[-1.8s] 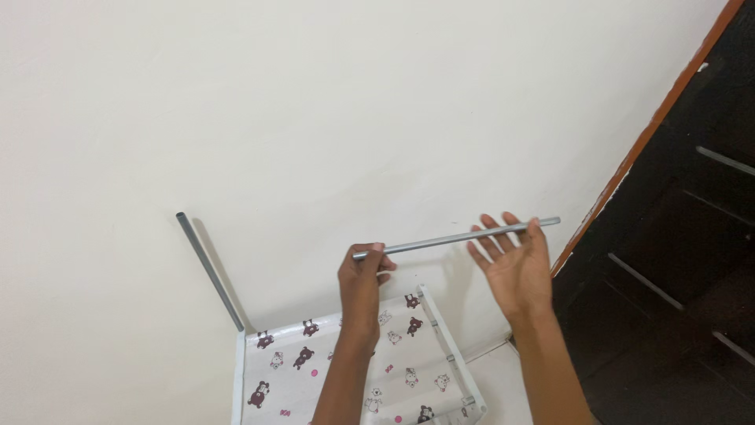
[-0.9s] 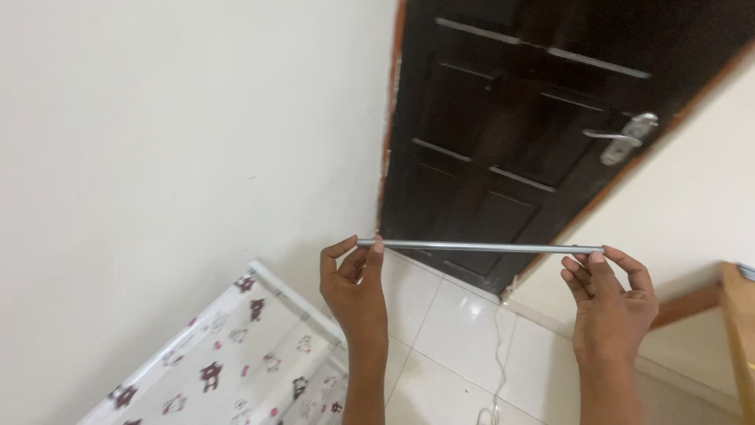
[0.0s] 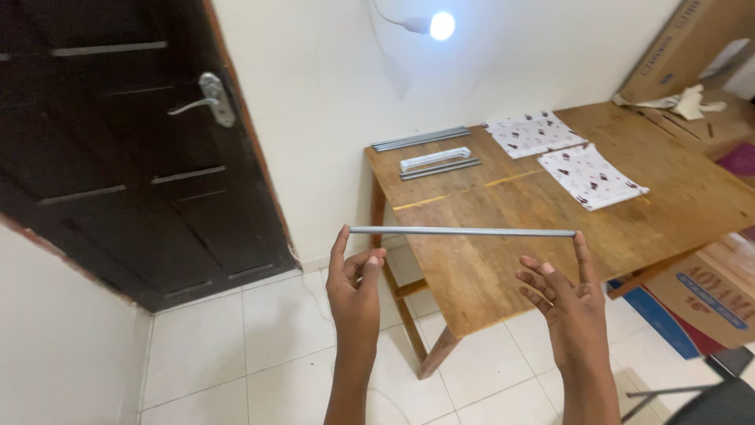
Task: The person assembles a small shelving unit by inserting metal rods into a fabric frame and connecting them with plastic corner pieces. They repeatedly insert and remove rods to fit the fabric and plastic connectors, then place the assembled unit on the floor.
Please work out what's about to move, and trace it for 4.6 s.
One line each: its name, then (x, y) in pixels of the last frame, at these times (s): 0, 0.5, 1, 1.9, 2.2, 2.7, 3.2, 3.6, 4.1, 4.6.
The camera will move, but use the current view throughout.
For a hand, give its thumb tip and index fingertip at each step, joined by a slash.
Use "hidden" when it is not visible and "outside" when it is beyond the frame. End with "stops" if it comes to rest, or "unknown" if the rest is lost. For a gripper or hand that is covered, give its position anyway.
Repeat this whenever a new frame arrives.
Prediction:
short grey metal rod: (462, 231) (560, 210) (549, 149) (476, 159) (458, 167) (449, 173) (455, 171) (455, 167) (458, 165) (464, 150)
pair of short grey metal rods: (440, 169) (440, 169) (440, 169) (440, 169) (440, 169) (446, 172) (452, 170) (453, 165) (456, 161) (462, 146)
left hand: (374, 259)/(348, 228) (478, 211)/(459, 185) (479, 147)/(463, 133) (432, 161)/(427, 164) (413, 171)/(409, 175) (416, 176)/(402, 173) (420, 172)/(411, 171) (423, 169)/(416, 167) (424, 168)/(413, 167) (446, 152)/(438, 150)
right hand: (546, 268)/(579, 238) (644, 254)/(670, 239) (626, 180)/(646, 169) (525, 149)/(525, 151) (504, 156)/(502, 159) (485, 164)/(485, 159) (489, 160)/(492, 159) (488, 158)/(491, 155) (492, 153)/(496, 154) (491, 148)/(491, 146)

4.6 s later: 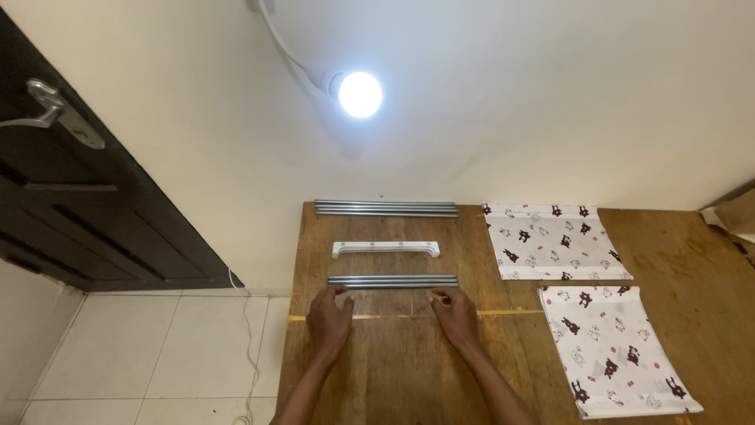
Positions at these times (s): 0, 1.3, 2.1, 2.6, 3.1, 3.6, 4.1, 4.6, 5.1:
right hand: (431, 297)/(436, 289) outside unknown

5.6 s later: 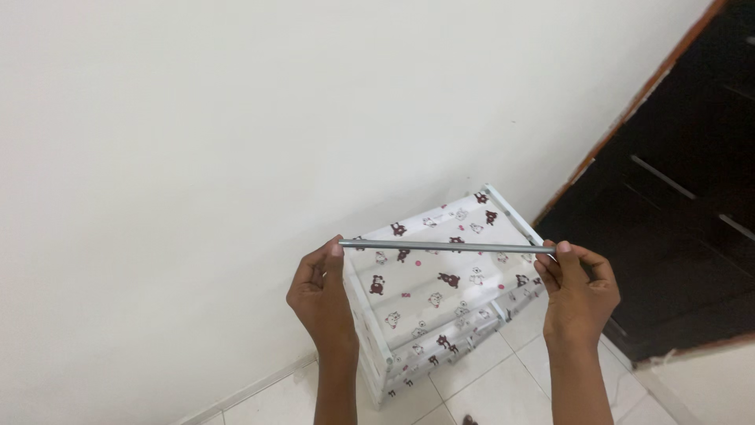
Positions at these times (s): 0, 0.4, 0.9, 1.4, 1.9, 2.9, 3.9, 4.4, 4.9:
short grey metal rod: (448, 247) (596, 282) outside outside hidden outside outside outside outside
left hand: (333, 247)/(339, 243) (481, 268)/(477, 247) outside outside outside outside outside outside outside
right hand: (563, 245)/(566, 248) (719, 351)/(746, 334) outside unknown

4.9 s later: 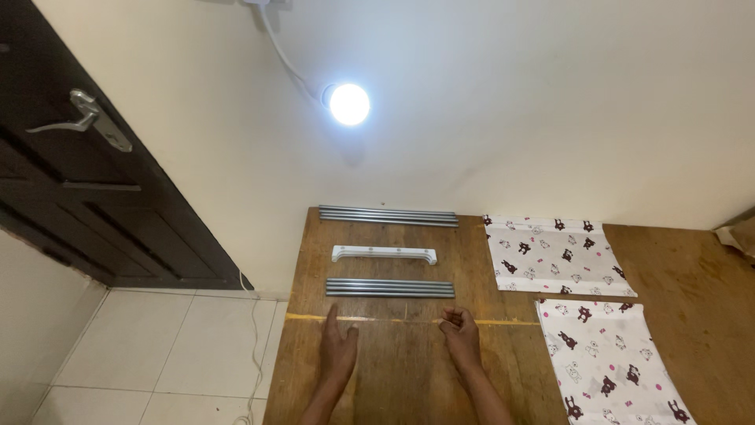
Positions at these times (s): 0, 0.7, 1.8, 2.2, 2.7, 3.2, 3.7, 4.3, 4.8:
left hand: (355, 325)/(334, 303) (85, 418)/(103, 397) unknown
right hand: (441, 322)/(446, 312) (317, 304)/(341, 338) outside unknown

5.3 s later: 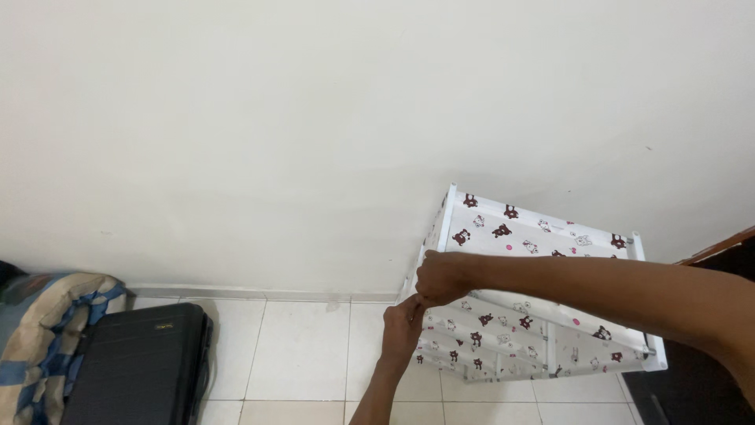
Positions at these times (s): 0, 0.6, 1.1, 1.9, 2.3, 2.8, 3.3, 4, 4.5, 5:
bear-print fabric shelf panel with white plastic ends: (540, 266) (521, 260) (526, 265) (482, 254) (472, 246) (481, 248) (484, 247) (482, 254) (466, 260) (462, 258)
left hand: (423, 301)/(423, 299) (428, 290)/(404, 268) (568, 298)/(582, 249) (627, 323)/(649, 313) (615, 321)/(610, 316) (638, 305)/(632, 303) (624, 273)/(614, 242) (613, 213)/(598, 194) (610, 202)/(584, 202) (595, 206)/(582, 206)
right hand: (417, 297)/(441, 288) (429, 288)/(431, 244) (614, 339)/(668, 324) (613, 329)/(615, 339) (594, 316)/(596, 323) (598, 311)/(603, 324) (615, 329)/(608, 317) (619, 222)/(609, 215) (585, 210)/(576, 213) (574, 215)/(569, 220)

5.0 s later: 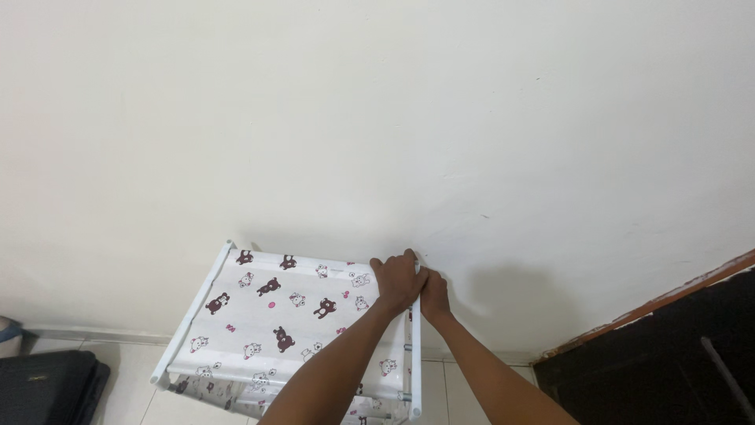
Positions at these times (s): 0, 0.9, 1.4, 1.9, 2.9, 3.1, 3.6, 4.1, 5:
bear-print fabric shelf panel with white plastic ends: (301, 319) (302, 306) (309, 322) (300, 315) (323, 312) (322, 310) (303, 308) (263, 293) (268, 262)
left hand: (422, 270)/(411, 269) (421, 247)/(411, 239) (249, 258)/(227, 233) (227, 266)/(232, 284) (230, 252)/(235, 252) (232, 253)/(237, 252) (222, 252)/(228, 251) (219, 256)/(223, 248) (169, 219)/(196, 206)
right hand: (418, 275)/(416, 280) (413, 279)/(410, 279) (426, 251)/(426, 243) (222, 249)/(245, 240) (237, 242)/(257, 248) (236, 246)/(256, 255) (221, 248)/(243, 258) (189, 206)/(221, 219) (363, 284)/(400, 278)

